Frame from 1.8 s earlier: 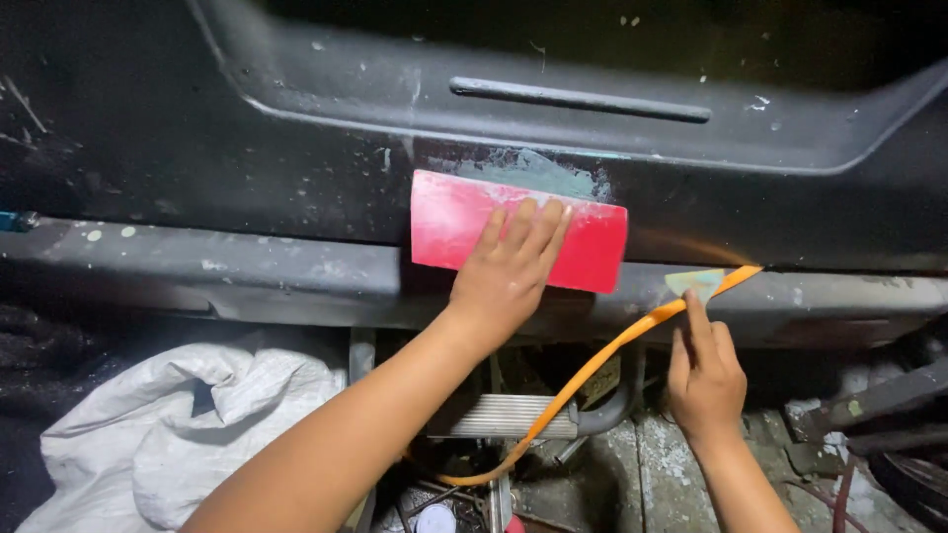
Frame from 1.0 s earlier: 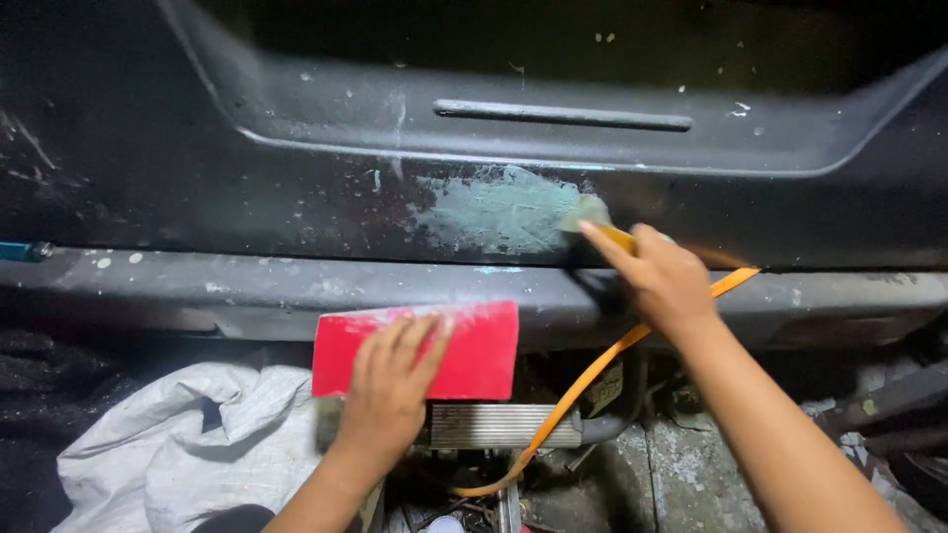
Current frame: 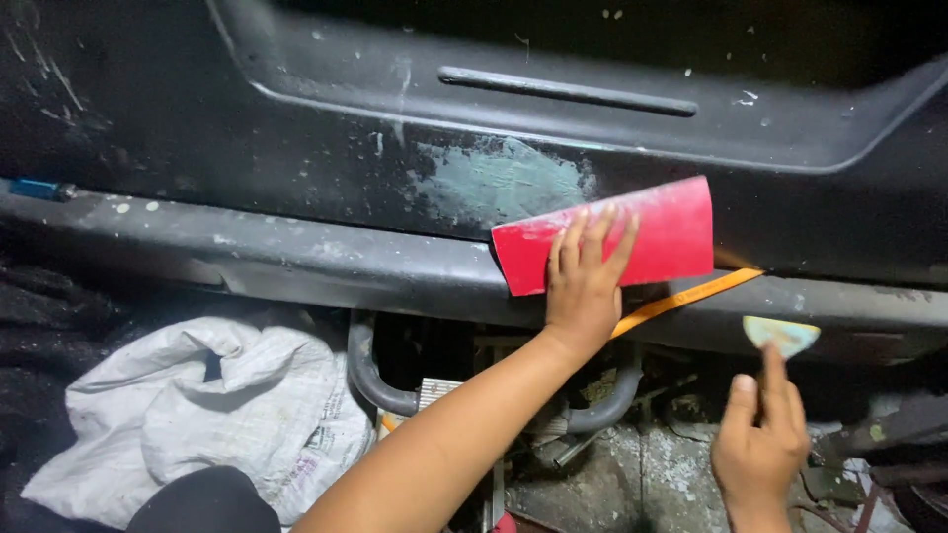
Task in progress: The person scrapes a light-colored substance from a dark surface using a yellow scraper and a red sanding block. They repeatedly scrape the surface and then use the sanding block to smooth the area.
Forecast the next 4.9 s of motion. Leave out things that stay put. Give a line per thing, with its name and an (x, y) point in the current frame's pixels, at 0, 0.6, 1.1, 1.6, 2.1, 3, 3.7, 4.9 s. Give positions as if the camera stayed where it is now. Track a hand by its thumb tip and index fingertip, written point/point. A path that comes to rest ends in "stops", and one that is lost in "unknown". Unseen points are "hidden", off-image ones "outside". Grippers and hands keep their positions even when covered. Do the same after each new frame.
red rectangular sanding block: (607, 240) (393, 365) (548, 255) (499, 185) (303, 265) (522, 208) (306, 250) (359, 209)
yellow plastic scraper: (778, 349) (522, 195) (745, 332) (696, 364) (509, 232) (697, 362) (507, 225) (510, 241)
left hand: (603, 278)/(634, 220) (374, 392)/(425, 354) (557, 302)/(610, 285) (492, 257)/(522, 243) (333, 316)/(373, 291) (540, 261)/(579, 232) (339, 298)/(378, 270) (387, 256)/(416, 240)
right hand: (746, 383)/(771, 346) (556, 251)/(516, 198) (732, 373)/(738, 330) (676, 405)/(688, 366) (527, 272)/(498, 235) (701, 416)/(691, 363) (536, 248)/(499, 225) (546, 280)/(501, 246)

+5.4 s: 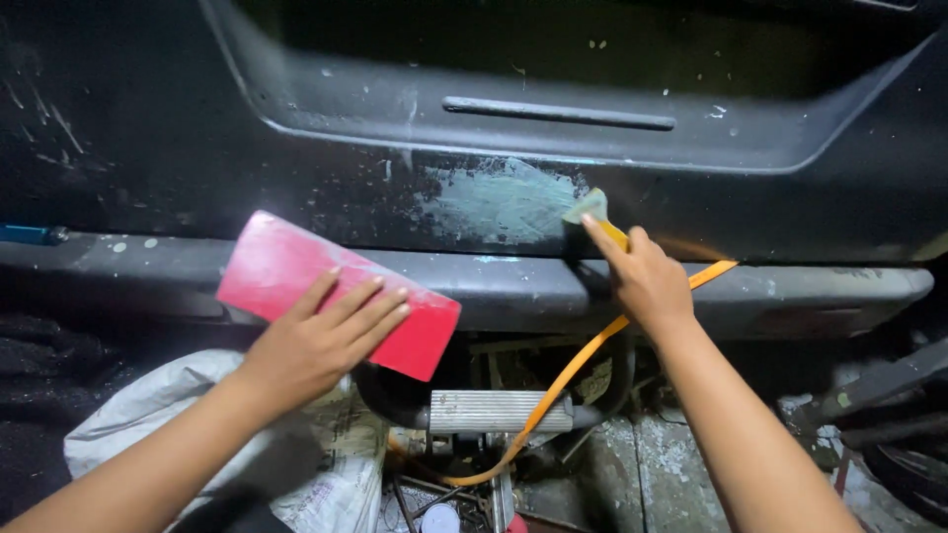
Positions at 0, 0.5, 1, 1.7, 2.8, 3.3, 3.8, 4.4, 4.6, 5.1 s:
red rectangular sanding block: (339, 296) (552, 204) (494, 260) (405, 344) (509, 434) (447, 472) (464, 532) (409, 501) outside outside
yellow plastic scraper: (598, 219) (632, 355) (627, 315) (549, 253) (580, 477) outside (528, 508) outside outside outside
left hand: (366, 338)/(402, 310) (570, 250)/(607, 217) (506, 291)/(540, 262) (395, 378)/(449, 331) (484, 461)/(506, 416) (442, 461)/(452, 458) (468, 521)/(464, 522) (410, 513)/(412, 509) outside outside
right hand: (619, 262)/(588, 220) (630, 400)/(630, 355) (619, 359)/(623, 318) (534, 290)/(542, 247) (577, 502)/(575, 465) outside outside/(538, 513) outside outside outside

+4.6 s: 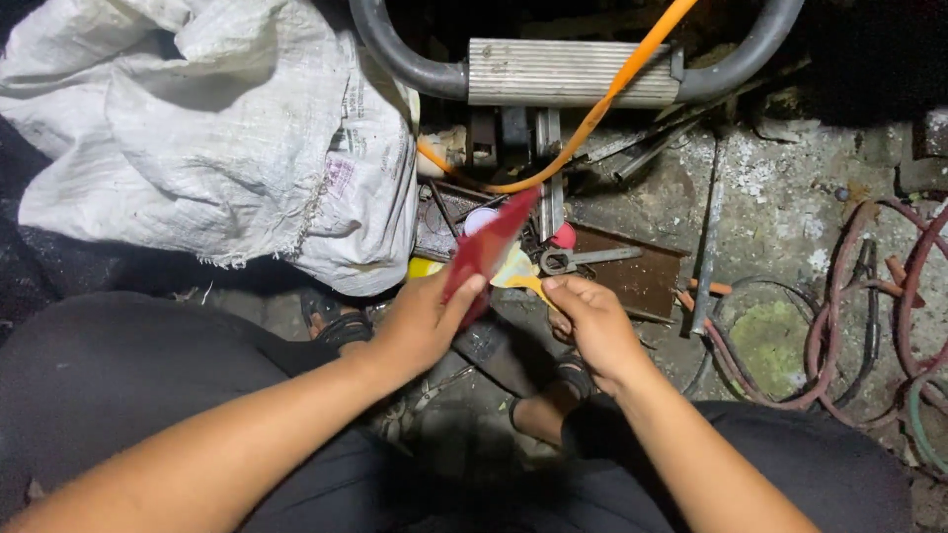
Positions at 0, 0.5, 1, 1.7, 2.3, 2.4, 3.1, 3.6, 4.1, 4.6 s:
red rectangular sanding block: (486, 255) (493, 284) (410, 128) (615, 111) (633, 110) (582, 111) (587, 133) (528, 157) (560, 135) (569, 114)
yellow plastic scraper: (527, 280) (615, 232) (531, 285) (729, 177) (757, 154) (742, 158) (683, 192) (654, 178) (569, 209) (727, 165)
left hand: (476, 283)/(479, 277) (484, 311)/(490, 292) (421, 191)/(432, 216) (560, 201)/(582, 123) (581, 187)/(577, 175) (551, 173)/(540, 176) (574, 166)/(569, 185) (526, 163)/(522, 186) (527, 191)/(537, 163) (531, 172)/(542, 134)
right hand: (549, 283)/(536, 291) (631, 248)/(618, 241) (550, 298)/(545, 281) (750, 228)/(738, 197) (765, 223)/(768, 173) (755, 221)/(749, 176) (698, 238)/(689, 210) (680, 221)/(665, 194) (596, 217)/(576, 209) (769, 222)/(727, 179)

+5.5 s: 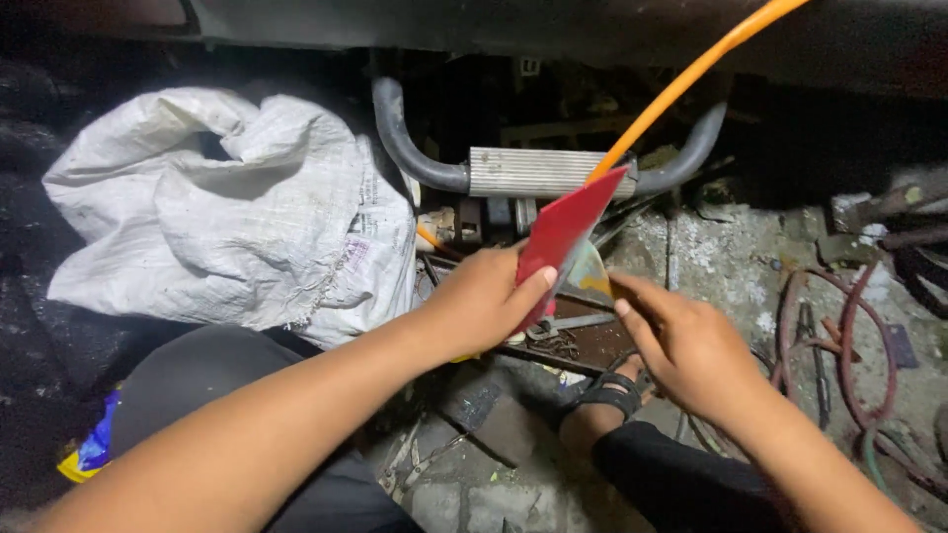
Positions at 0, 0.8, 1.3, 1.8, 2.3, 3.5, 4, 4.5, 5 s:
red rectangular sanding block: (560, 244) (548, 245) (546, 273) (525, 314) (536, 284) (520, 270) (515, 318) (470, 277) (526, 334)
yellow plastic scraper: (592, 278) (588, 305) (595, 329) (585, 317) (546, 359) (557, 356) (582, 314) (548, 373) (582, 341)
left hand: (553, 281)/(548, 291) (521, 280)/(528, 272) (543, 288)/(532, 314) (503, 338)/(536, 305) (535, 302)/(508, 326) (526, 281)/(516, 309) (492, 345)/(532, 302) (474, 300)/(474, 326) (483, 357)/(547, 313)
right hand: (622, 314)/(609, 283) (604, 331)/(594, 306) (609, 354)/(604, 332) (604, 344)/(590, 319) (561, 388)/(555, 359) (574, 383)/(563, 357) (606, 341)/(586, 316) (565, 407)/(556, 370) (604, 372)/(586, 340)

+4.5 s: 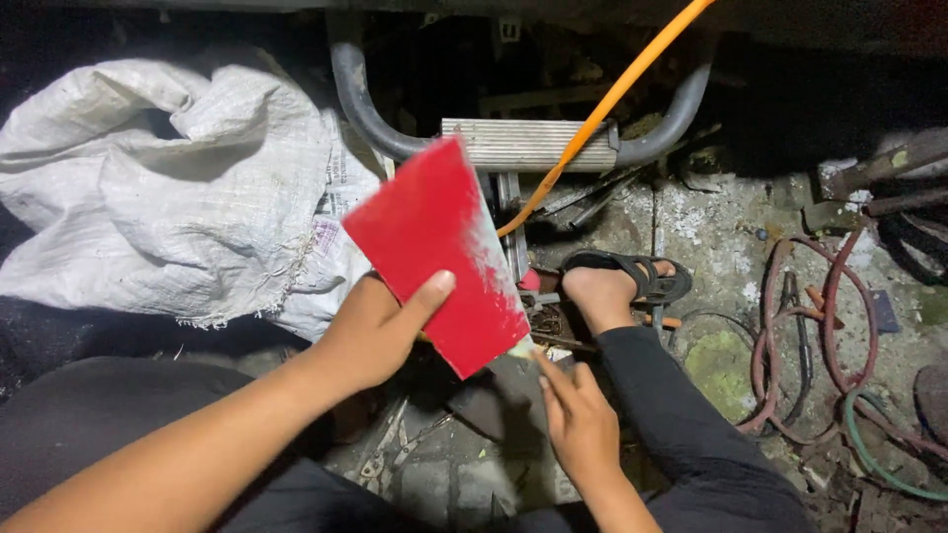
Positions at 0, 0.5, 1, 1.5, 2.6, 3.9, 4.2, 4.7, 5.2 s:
red rectangular sanding block: (438, 256) (502, 312) (478, 286) (525, 332) (527, 336) (528, 329) (493, 352) (475, 294) (534, 354)
yellow plastic scraper: (527, 351) (559, 318) (527, 335) (552, 351) (546, 364) (557, 361) (583, 322) (533, 380) hidden
left hand: (442, 281)/(445, 307) (458, 338)/(522, 291) (484, 298)/(479, 329) (463, 363)/(533, 312) (464, 361)/(547, 319) (501, 351)/(547, 311) (473, 369)/(526, 343) (480, 300)/(473, 330) (479, 370)/(543, 329)
right hand: (545, 384)/(536, 348) (581, 349)/(564, 317) (543, 376)/(539, 338) (561, 355)/(544, 333) (561, 390)/(546, 368) (570, 386)/(557, 366) (596, 362)/(589, 327) (553, 413)/(545, 383) (569, 367)/(554, 356)

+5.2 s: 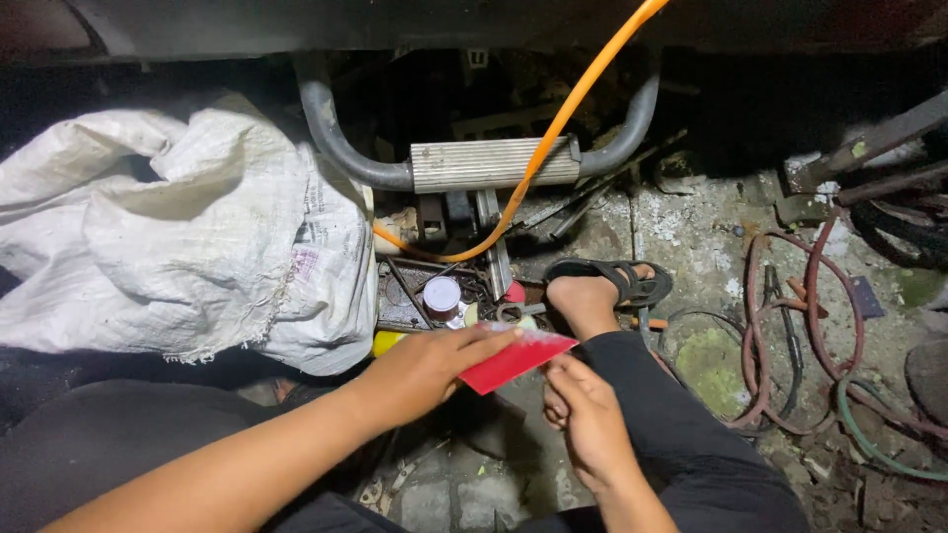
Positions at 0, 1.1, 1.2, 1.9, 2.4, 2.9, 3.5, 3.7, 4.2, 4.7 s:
red rectangular sanding block: (511, 358) (471, 323) (470, 327) (467, 311) (497, 340) (476, 331) (501, 329) (507, 347) (479, 336) (495, 348)
yellow plastic scraper: hidden (530, 363) (529, 350) (493, 373) (531, 349) (522, 345) (517, 360) (546, 344) (524, 342) (521, 375)
left hand: (461, 379)/(516, 333) (474, 337)/(463, 362) (475, 341)/(472, 360) (464, 326)/(448, 355) (463, 370)/(503, 320) (477, 336)/(469, 354) (471, 360)/(516, 314) (458, 374)/(510, 319) (479, 340)/(483, 351) (463, 382)/(507, 319)
right hand: (549, 370)/(534, 360) (547, 375)/(532, 370) (547, 363)/(533, 360) (510, 408)/(499, 370) (544, 365)/(533, 346) (534, 379)/(532, 342) (529, 383)/(517, 362) (554, 364)/(541, 339) (536, 380)/(537, 340) (540, 395)/(524, 377)

